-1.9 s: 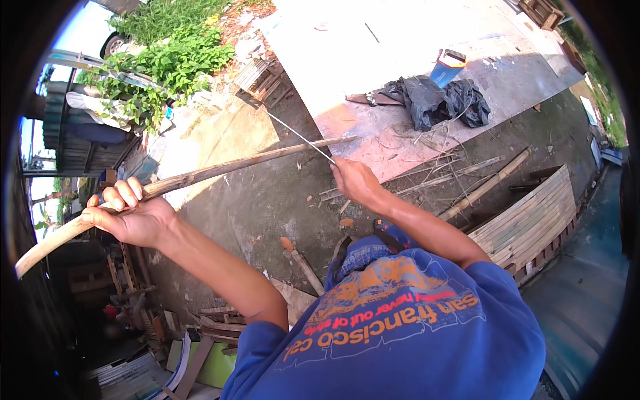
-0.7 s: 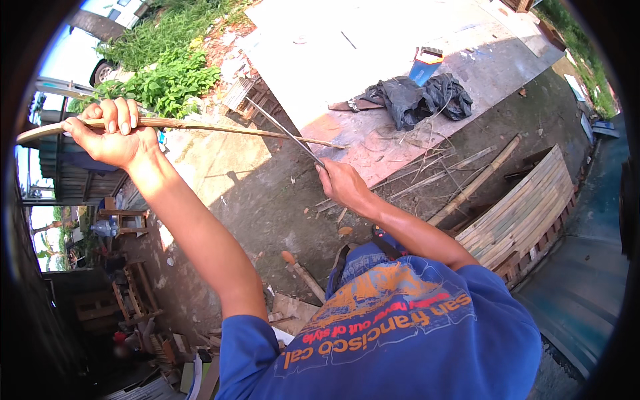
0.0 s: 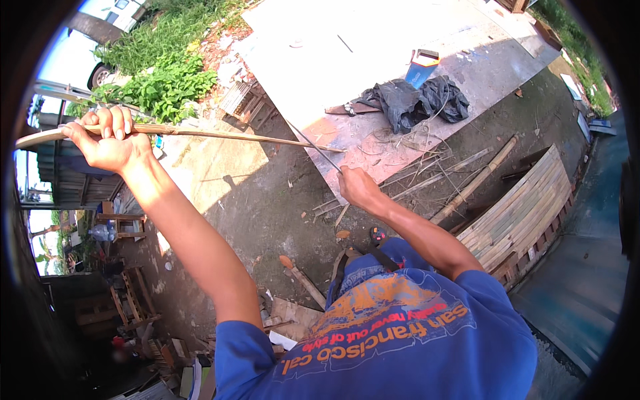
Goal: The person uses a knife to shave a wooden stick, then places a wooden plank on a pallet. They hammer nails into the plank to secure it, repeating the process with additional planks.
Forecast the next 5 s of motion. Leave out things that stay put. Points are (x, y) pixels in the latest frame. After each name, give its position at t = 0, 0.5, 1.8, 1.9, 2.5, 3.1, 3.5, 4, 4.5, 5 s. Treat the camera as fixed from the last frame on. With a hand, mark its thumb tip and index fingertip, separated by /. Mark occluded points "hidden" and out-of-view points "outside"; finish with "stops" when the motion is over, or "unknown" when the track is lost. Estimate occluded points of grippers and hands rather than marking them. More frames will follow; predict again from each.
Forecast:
long bamboo slat: (172, 130) (175, 132) (184, 108) (184, 108) (184, 82) (182, 92) (177, 91) (178, 94) (182, 80) (170, 108)
long knife with wooden handle: (323, 155) (339, 156) (352, 164) (350, 163) (324, 137) (343, 155) (331, 151) (346, 156) (249, 93) (346, 152)
left hand: (62, 137)/(96, 122) (64, 139)/(96, 123) (69, 94)/(105, 83) (70, 93)/(106, 82) (99, 49)/(120, 36) (90, 65)/(113, 61) (90, 66)/(113, 61) (90, 71)/(113, 65) (105, 44)/(128, 45) (89, 88)/(113, 82)
right hand: (341, 175)/(346, 175) (353, 173)/(358, 175) (359, 182)/(363, 183) (361, 181)/(365, 183) (336, 158)/(342, 157) (354, 177)/(356, 173) (343, 175)/(346, 173) (356, 180)/(361, 179) (273, 136)/(278, 131) (354, 177)/(355, 170)

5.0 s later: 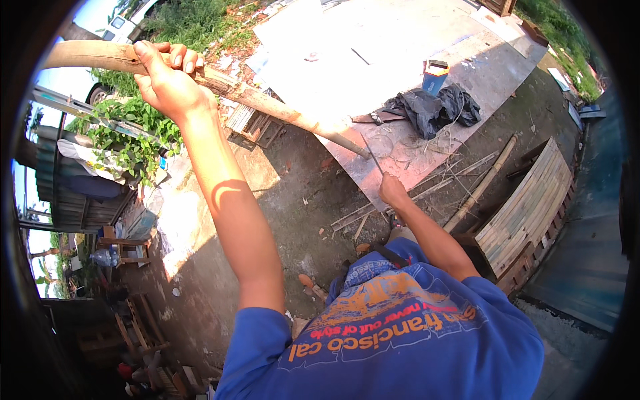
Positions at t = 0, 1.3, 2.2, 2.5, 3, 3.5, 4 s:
long bamboo slat: (235, 90) (236, 79) (244, 94) (175, 95) (159, 152) (156, 176) (159, 190)
long knife with wooden handle: (376, 160) (314, 107) (266, 83) (272, 99) (219, 107) (221, 138) (253, 145)
left hand: (135, 46)/(162, 50) (148, 43)/(177, 44) (156, 43)/(202, 42) (59, 71)/(119, 78) (56, 134)/(118, 149) (60, 164)/(110, 178) (68, 168)/(112, 195)
right hand: (386, 184)/(386, 177) (329, 148)/(330, 114) (296, 132)/(287, 91) (300, 140)/(290, 108) (280, 172)/(263, 133) (292, 195)/(273, 155) (305, 199)/(287, 162)

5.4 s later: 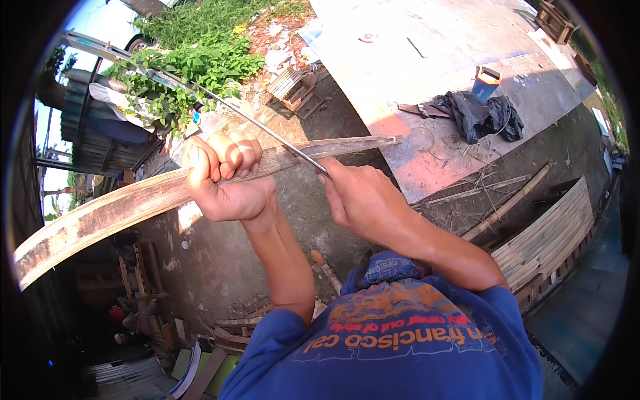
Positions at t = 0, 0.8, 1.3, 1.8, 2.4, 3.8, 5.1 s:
long bamboo slat: (250, 164) (279, 159) (272, 151) (256, 137) (259, 113) (273, 77) (285, 93)
long knife with wooden handle: (280, 140) (352, 131) (366, 130) (360, 134) (361, 134) (401, 152) (401, 147)
left hand: (192, 150)/(214, 176) (187, 151)/(207, 178) (174, 143)/(194, 171) (169, 125)/(183, 148) (175, 86)/(185, 114) (174, 28)/(200, 49) (140, 87)/(204, 64)
right hand: (333, 188)/(329, 173) (369, 168)/(374, 166) (385, 160)/(387, 160) (383, 161)/(384, 163) (389, 158)/(390, 160) (417, 178)/(416, 178) (413, 169)/(415, 172)

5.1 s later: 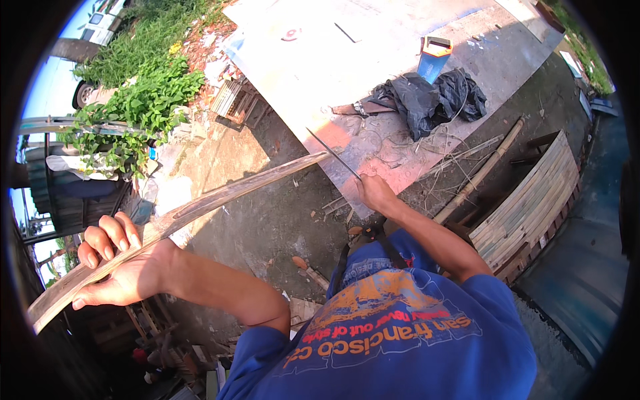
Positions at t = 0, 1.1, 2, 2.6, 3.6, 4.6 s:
long bamboo slat: (165, 225) (162, 194) (182, 251) (176, 245) (180, 229) (442, 159)
long knife with wooden handle: (342, 161) (342, 158) (356, 170) (350, 161) (373, 175) (373, 175)
left hand: (76, 312)/(93, 252) (58, 260)/(84, 209) (125, 311)/(134, 271) (126, 300)/(136, 262) (142, 271)/(141, 264) (423, 147)/(427, 136)
right hand: (359, 181)/(363, 181) (361, 179)/(366, 180) (371, 183)/(378, 183) (359, 177)/(367, 181) (409, 163)/(431, 147) (445, 325)/(448, 332)

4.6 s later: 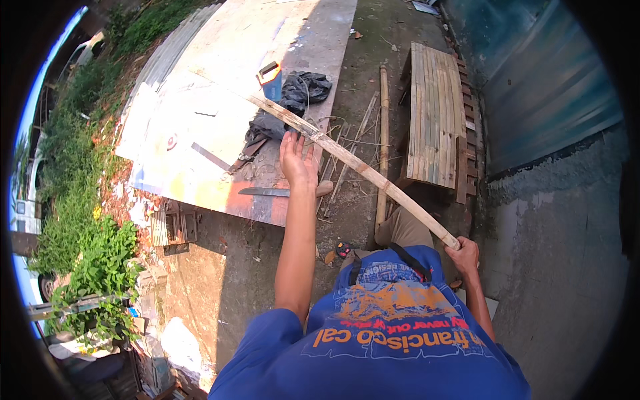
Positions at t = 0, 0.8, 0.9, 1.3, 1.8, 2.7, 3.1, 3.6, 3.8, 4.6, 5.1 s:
long bamboo slat: (322, 140) (487, 111) (482, 107) (470, 115) (467, 124) stops
left hand: (289, 140)/(289, 132) (421, 166)/(423, 169) (430, 167)/(431, 170) (454, 173)/(452, 175) (448, 174)/(445, 172) (445, 182)/(442, 180) (446, 180)/(443, 178) (441, 182)/(437, 181) stops
right hand: (445, 246)/(454, 248) (492, 172)/(491, 176) (487, 167)/(485, 171) (466, 178)/(467, 179) (463, 175)/(466, 171) (458, 187)/(465, 183) (458, 186)/(463, 184) (458, 186)/(459, 187) stops

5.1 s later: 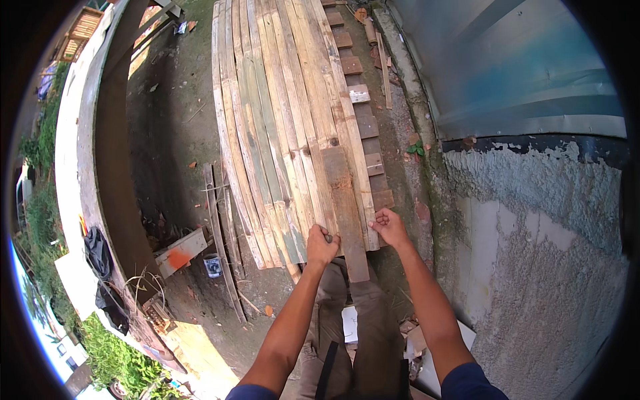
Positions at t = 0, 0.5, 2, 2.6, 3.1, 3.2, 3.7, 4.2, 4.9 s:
short brown wooden plank: (345, 213) (345, 213) (347, 212) (336, 219) (222, 282) (212, 296) (110, 253) (91, 223) (76, 264)
left hand: (337, 235)/(324, 233) (335, 237)/(322, 233) (314, 244)/(314, 243) (303, 261)/(305, 258) (254, 290)/(259, 278) (244, 303)/(247, 290) (138, 306)/(132, 311) (145, 296)/(139, 302) (147, 295)/(141, 300)
right hand: (367, 224)/(373, 220) (367, 222)/(373, 219) (349, 235)/(373, 210) (338, 247)/(358, 216) (269, 316)/(262, 279) (265, 329)/(258, 294) (140, 271)/(138, 241) (103, 226)/(101, 203) (93, 292)/(97, 287)

